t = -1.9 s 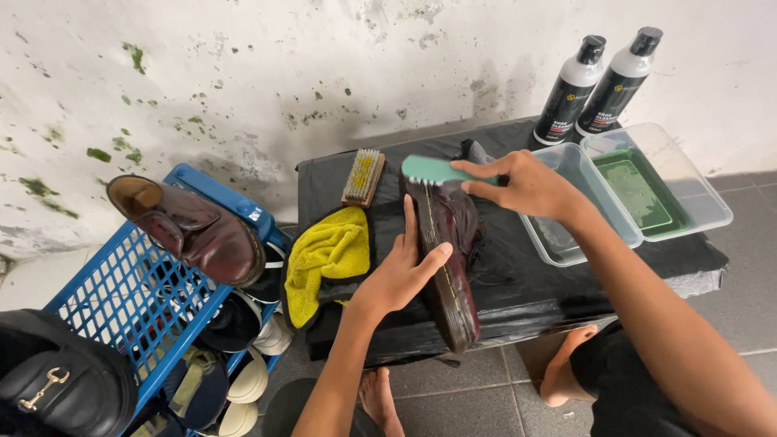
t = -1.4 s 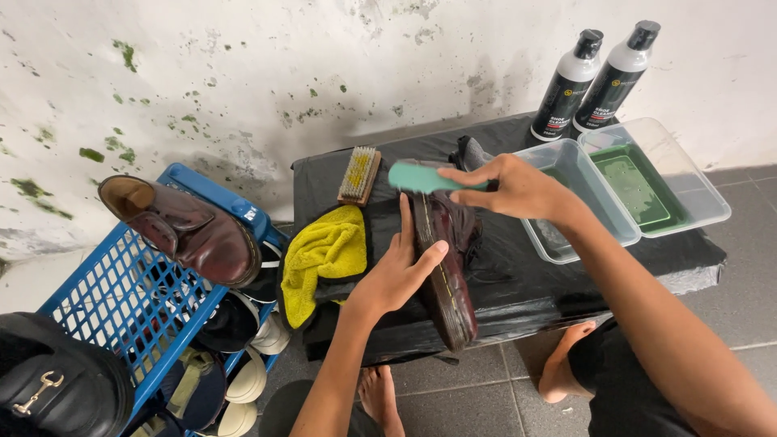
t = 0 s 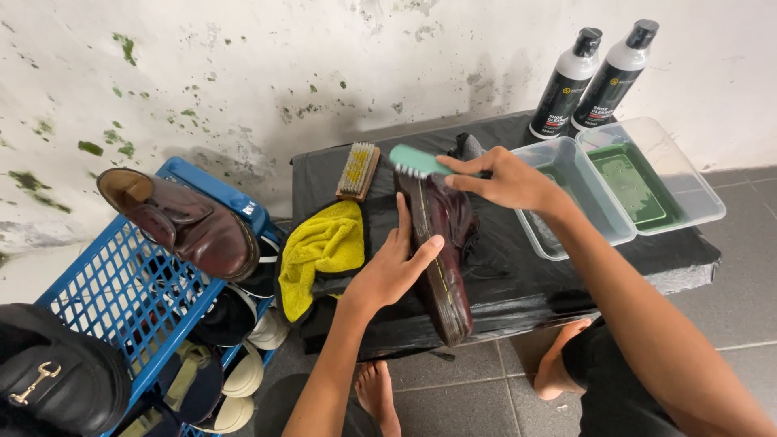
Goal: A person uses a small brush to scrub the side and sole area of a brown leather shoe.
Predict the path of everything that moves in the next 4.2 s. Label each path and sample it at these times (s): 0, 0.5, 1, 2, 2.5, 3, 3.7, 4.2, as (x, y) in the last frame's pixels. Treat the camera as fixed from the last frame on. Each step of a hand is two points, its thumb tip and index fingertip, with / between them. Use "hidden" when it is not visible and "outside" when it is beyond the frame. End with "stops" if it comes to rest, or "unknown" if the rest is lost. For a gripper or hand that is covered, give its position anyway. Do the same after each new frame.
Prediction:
teal scrub brush: (430, 164) (436, 157) (426, 182) (427, 193) (436, 164) (429, 201) (429, 209) (443, 192)
left hand: (442, 240)/(399, 194) (444, 239)/(399, 197) (441, 236)/(399, 196) (446, 238)/(404, 203) (443, 237)/(398, 196) (447, 238)/(406, 212) (444, 239)/(412, 218) (447, 239)/(403, 198)
right hand: (450, 180)/(439, 164) (454, 176)/(446, 159) (444, 199)/(430, 182) (455, 212)/(443, 201) (457, 187)/(446, 171) (463, 218)/(443, 201) (467, 225)/(448, 209) (472, 213)/(455, 196)

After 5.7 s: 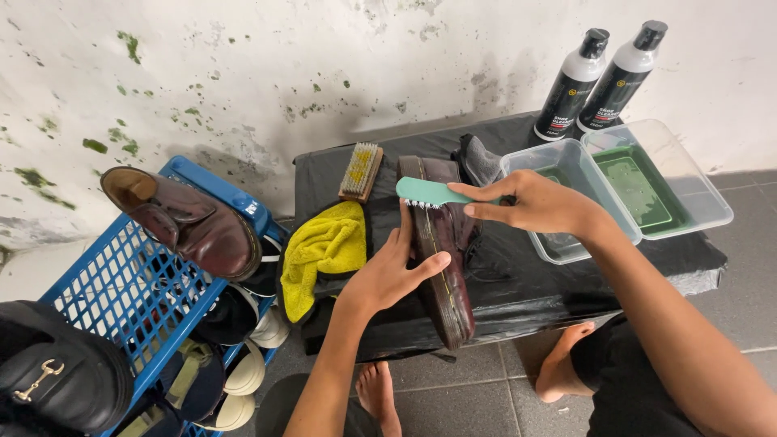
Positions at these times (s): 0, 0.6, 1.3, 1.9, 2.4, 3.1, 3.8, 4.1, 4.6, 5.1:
teal scrub brush: (438, 192) (439, 172) (437, 186) (435, 201) (441, 190) (442, 181) (447, 197) (446, 210) (439, 173) (442, 163)
right hand: (473, 212)/(457, 194) (468, 189)/(453, 168) (467, 203)/(453, 188) (477, 215)/(454, 207) (483, 198)/(453, 185) (464, 186)/(451, 173) (471, 211)/(460, 198) (471, 197)/(466, 182) (455, 194)/(455, 179) (457, 177)/(456, 167)

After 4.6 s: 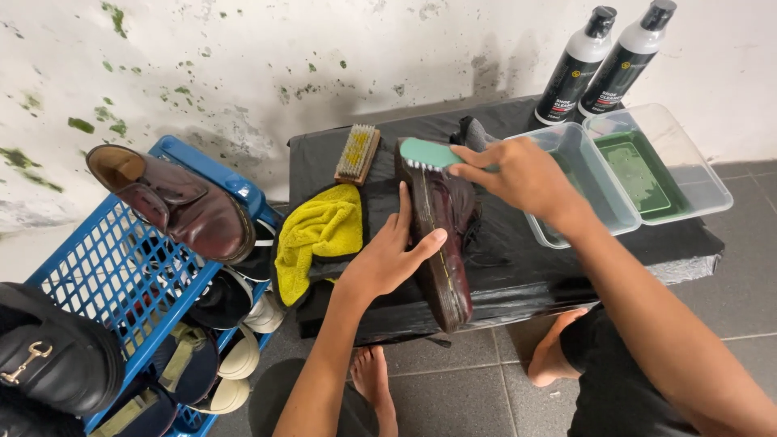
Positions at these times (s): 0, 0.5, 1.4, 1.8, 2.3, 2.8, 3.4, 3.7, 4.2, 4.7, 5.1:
teal scrub brush: (439, 155) (442, 144) (445, 148) (448, 139) (443, 141) (449, 151) (444, 148) (437, 134) (438, 137) (419, 179) (429, 146)
right hand: (455, 176)/(455, 162) (457, 159)/(457, 149) (470, 166)/(456, 135) (465, 159)/(453, 131) (472, 166)/(456, 136) (473, 167)/(459, 146) (463, 165)/(451, 139) (459, 146)/(447, 130) (457, 148)/(439, 130) (454, 180)/(435, 165) (449, 157)/(432, 143)

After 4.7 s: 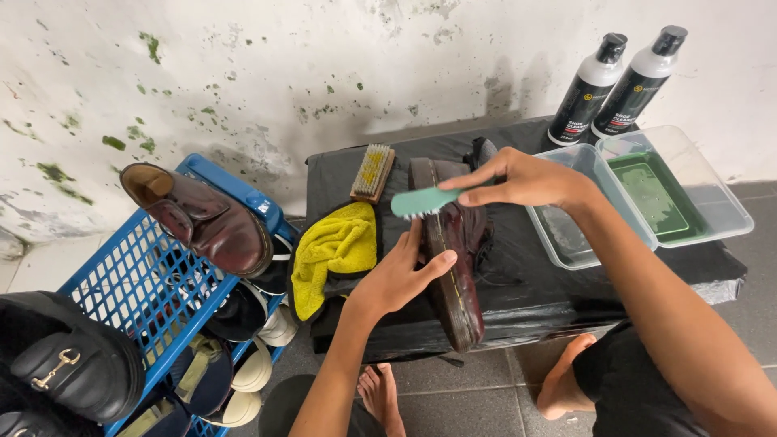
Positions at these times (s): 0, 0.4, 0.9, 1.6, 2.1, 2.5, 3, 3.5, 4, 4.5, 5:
teal scrub brush: (433, 198) (444, 166) (441, 173) (457, 154) (450, 173) (454, 166) (458, 176) (455, 198) (466, 158) (457, 187) (468, 174)
right hand: (467, 199)/(449, 185) (463, 177)/(446, 163) (464, 185)/(448, 168) (477, 177)/(464, 156) (468, 192)/(457, 173) (475, 194)/(456, 175) (483, 202)/(463, 175) (494, 198)/(463, 174) (494, 190)/(469, 164) (499, 208)/(463, 187) (508, 197)/(473, 175)

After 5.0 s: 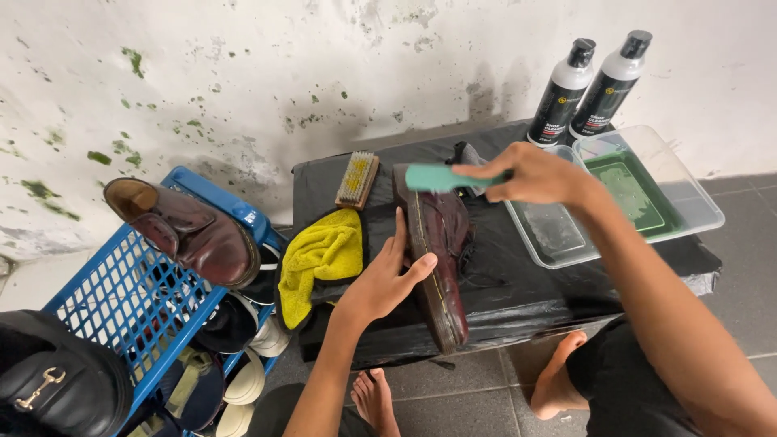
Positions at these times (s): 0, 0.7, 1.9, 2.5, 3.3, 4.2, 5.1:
teal scrub brush: (449, 178) (448, 190) (456, 184) (458, 189) (468, 187) (548, 179) (546, 181)
right hand: (488, 200)/(454, 179) (490, 211)/(457, 189) (486, 214)/(464, 194) (493, 209)/(468, 186) (504, 204)/(473, 179) (562, 181)/(557, 176) (560, 182)/(555, 178)

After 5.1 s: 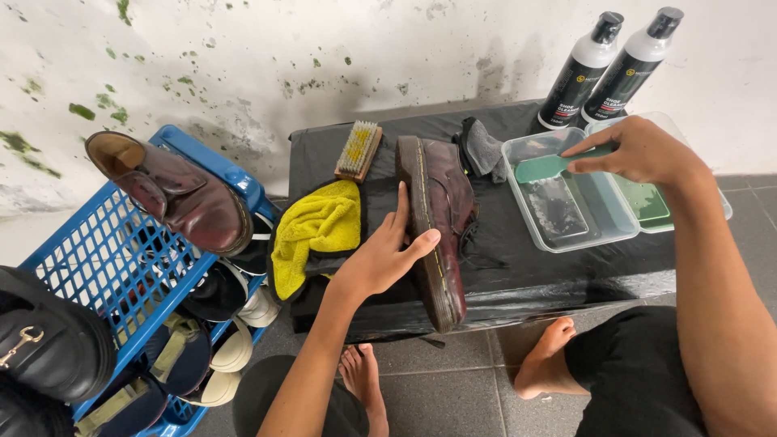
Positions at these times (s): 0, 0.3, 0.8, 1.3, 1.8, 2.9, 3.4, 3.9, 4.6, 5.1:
teal scrub brush: (556, 164) (570, 119) (488, 152) (466, 163) (477, 142) (478, 159) (488, 170) (484, 158) (477, 177) (474, 160)
right hand: (571, 166)/(565, 162) (588, 129)/(586, 117) (508, 168)/(500, 139) (493, 170)/(481, 157) (498, 164)/(491, 143) (499, 176)/(487, 152) (517, 177)/(501, 166) (503, 175)/(491, 145) (492, 174)/(480, 150) (492, 180)/(479, 157)

